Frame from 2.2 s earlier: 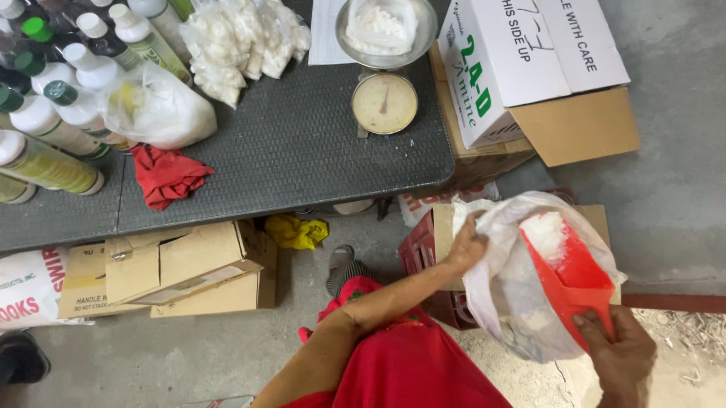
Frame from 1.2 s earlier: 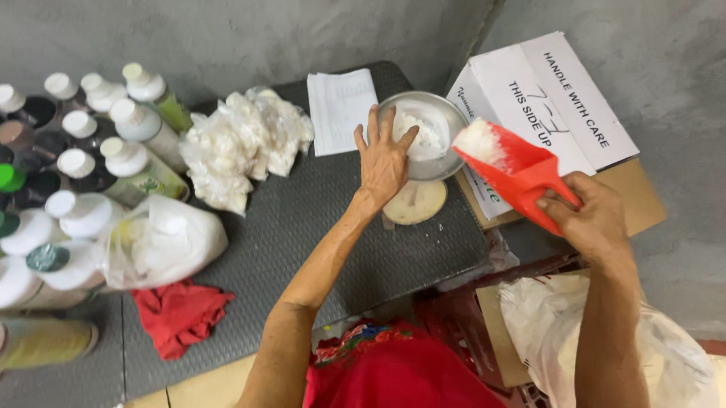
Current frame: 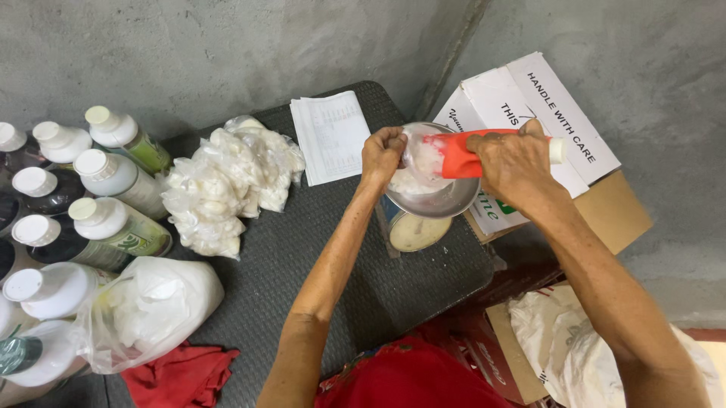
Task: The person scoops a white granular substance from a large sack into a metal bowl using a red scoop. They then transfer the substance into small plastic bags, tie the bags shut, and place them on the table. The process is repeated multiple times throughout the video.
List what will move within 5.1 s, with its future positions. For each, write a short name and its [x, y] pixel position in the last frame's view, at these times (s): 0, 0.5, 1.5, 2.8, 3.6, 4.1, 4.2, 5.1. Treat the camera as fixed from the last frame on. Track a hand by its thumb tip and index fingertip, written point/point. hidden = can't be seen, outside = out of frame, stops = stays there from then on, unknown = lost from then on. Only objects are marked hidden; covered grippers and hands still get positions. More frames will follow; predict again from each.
red plastic scoop: [459, 154] [457, 149] [608, 231] [596, 380] [608, 344] [590, 353] [586, 355] [705, 380]
small clear plastic bag of white granules: [417, 165] [418, 163] [430, 153] stops
large white sack: [590, 351] [590, 351] [590, 351] [600, 350] [601, 349] [619, 351] [626, 357] [598, 342]
left hand: [404, 134]/[407, 133] [400, 136]/[406, 130] [417, 181]/[408, 159] [584, 368]/[569, 327] [581, 358]/[571, 319] [605, 366]/[607, 328] [607, 369]/[607, 330] [570, 340]/[548, 310]
right hand: [486, 159]/[470, 148] [487, 151]/[469, 141] [644, 273]/[653, 261] [613, 405]/[608, 378] [621, 376]/[627, 365] [574, 347]/[574, 336] [576, 350]/[576, 339] outside

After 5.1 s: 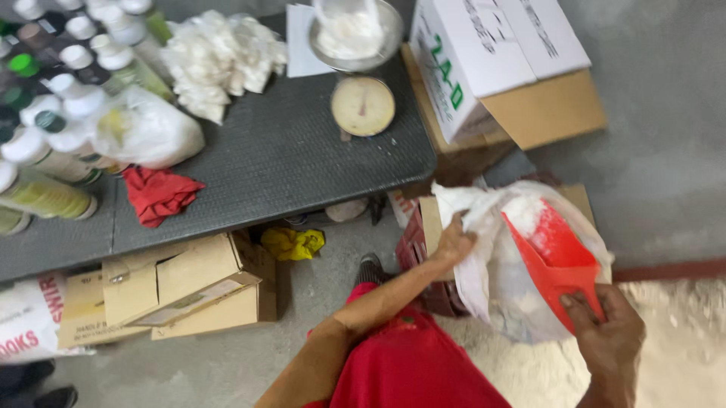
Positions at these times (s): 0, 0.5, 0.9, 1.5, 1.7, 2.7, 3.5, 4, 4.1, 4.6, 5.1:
red plastic scoop: [554, 258] [477, 142] [391, 54] [358, 13] [349, 18] [440, 57] [504, 284] [486, 252] [483, 247] [520, 245] [492, 245]
left hand: [471, 235]/[464, 212] [408, 165]/[406, 148] [318, 35]/[304, 25] [332, 15]/[338, 9] [332, 13]/[338, 5] [326, 45]/[315, 25] [471, 228]/[481, 201] [476, 251]/[494, 223] [473, 240]/[485, 213] [481, 231]/[498, 205] [482, 228]/[497, 203]
right hand: [568, 298]/[581, 289] [502, 172]/[513, 161] [415, 78]/[424, 69] [382, 18]/[372, 13] [374, 24]/[361, 12] [462, 96]/[472, 87] [511, 299]/[525, 291] [475, 245]/[487, 238] [481, 252]/[494, 246] [520, 260]/[520, 252] [488, 250]/[495, 248]

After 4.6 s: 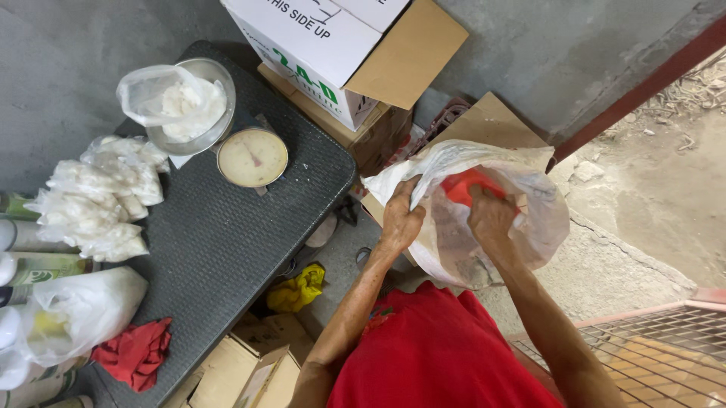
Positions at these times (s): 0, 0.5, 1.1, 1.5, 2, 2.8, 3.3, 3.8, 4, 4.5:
red plastic scoop: [467, 187] [443, 203] [486, 207] [480, 179] [329, 139] [148, 91] [144, 90] [148, 86] [155, 85] [460, 165]
small clear plastic bag of white granules: [178, 102] [178, 102] [178, 102] [178, 102] [178, 102] [180, 100] [185, 100] [179, 97] [166, 92] [173, 92]
large white sack: [474, 210] [473, 208] [481, 180] [472, 187] [461, 200] [452, 189] stops
left hand: [419, 206]/[420, 173] [418, 203]/[418, 171] [420, 188]/[407, 165] [425, 203]/[412, 175] [357, 192]/[354, 169] [147, 94]/[152, 83] [151, 96]/[153, 82] [147, 104]/[142, 88] [145, 116]/[130, 104] [315, 167]/[313, 158]
right hand: [475, 201]/[472, 194] [443, 209]/[448, 204] [511, 234]/[522, 228] [519, 198]/[527, 189] [377, 147]/[382, 136] [178, 80]/[168, 79] [178, 83]/[166, 79] [183, 93]/[173, 76] [199, 90]/[200, 76] [513, 178]/[524, 170]

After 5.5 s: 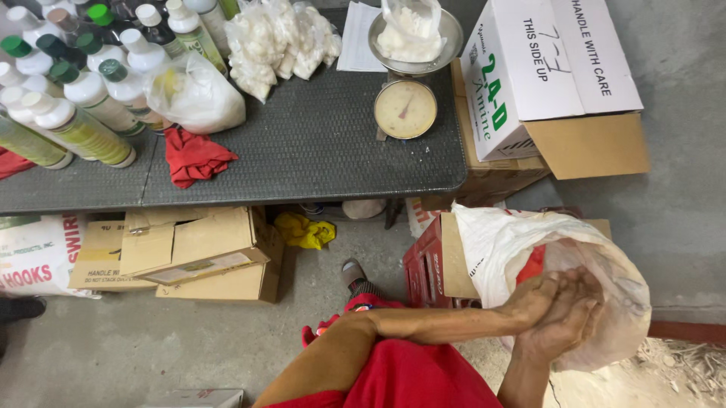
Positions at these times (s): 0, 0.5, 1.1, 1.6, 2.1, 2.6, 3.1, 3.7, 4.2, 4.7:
small clear plastic bag of white granules: [410, 31] [410, 31] [410, 31] [410, 31] [422, 34] outside [302, 103] [281, 108] [303, 131] [301, 135]
left hand: [562, 279]/[564, 277] [533, 277]/[549, 263] [406, 168]/[416, 155] [367, 100]/[372, 87] [410, 11]/outside outside [283, 84]/[289, 85] [252, 102]/[259, 98] [296, 122]/[304, 121] [300, 158]/[291, 124]
right hand: [598, 299]/[592, 280] [575, 292]/[582, 286] [452, 158]/[462, 146] [425, 73]/[447, 54] [439, 37]/[457, 20] outside [329, 90]/[326, 83] [318, 73]/[321, 61] [289, 140]/[292, 117] [292, 130]/[294, 122]

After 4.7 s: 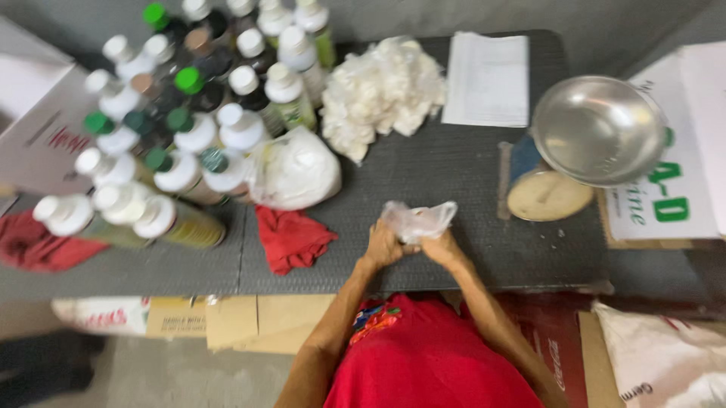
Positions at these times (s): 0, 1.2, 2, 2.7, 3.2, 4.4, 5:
small clear plastic bag of white granules: [415, 222] [429, 231] [433, 235] [426, 238] [440, 235] [443, 236] [410, 230]
left hand: [415, 248]/[403, 209] [422, 234]/[425, 217] [418, 233]/[422, 218] [426, 240]/[427, 228] [418, 236]/[422, 231] [434, 227]/[435, 222] [401, 220]/[405, 218]
right hand: [412, 223]/[411, 212] [439, 196]/[438, 191] [465, 211]/[459, 198] [487, 217]/[478, 218] [426, 243]/[420, 218] [450, 205]/[453, 212] [434, 203]/[426, 196]

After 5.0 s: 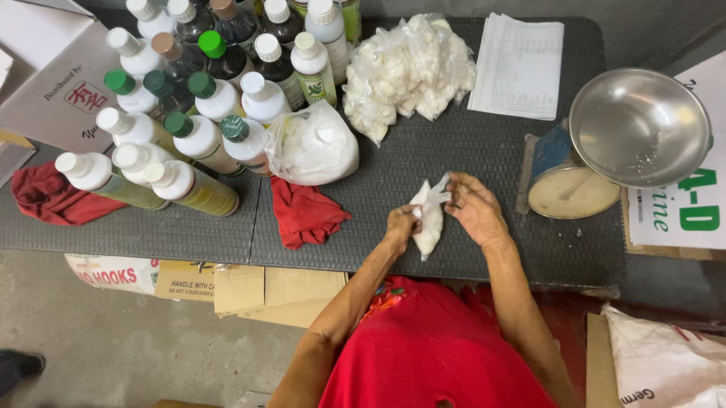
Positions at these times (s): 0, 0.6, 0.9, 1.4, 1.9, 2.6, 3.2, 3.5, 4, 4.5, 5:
small clear plastic bag of white granules: [429, 220] [424, 218] [425, 219] [423, 225] [419, 222] [422, 223] [390, 139] [421, 149] stops
large white sack: [669, 363] [669, 363] [669, 363] [669, 363] [669, 363] [669, 363] [669, 363] [669, 363] [669, 363] [669, 363] outside
left hand: [420, 210]/[424, 208] [417, 210]/[422, 206] [420, 215]/[425, 210] [419, 214]/[425, 208] [422, 216]/[425, 213] [421, 224]/[419, 209] [389, 211]/[389, 200] [410, 223]/[413, 213] [444, 258]/[451, 252] [509, 320]/[514, 314] outside
right hand: [459, 195]/[451, 187] [423, 218]/[424, 210] [428, 216]/[431, 212] [425, 212]/[428, 209] [425, 215]/[424, 213] [426, 207]/[423, 202] [388, 137]/[386, 123] [464, 205]/[462, 198] [516, 291]/[515, 286] outside outside

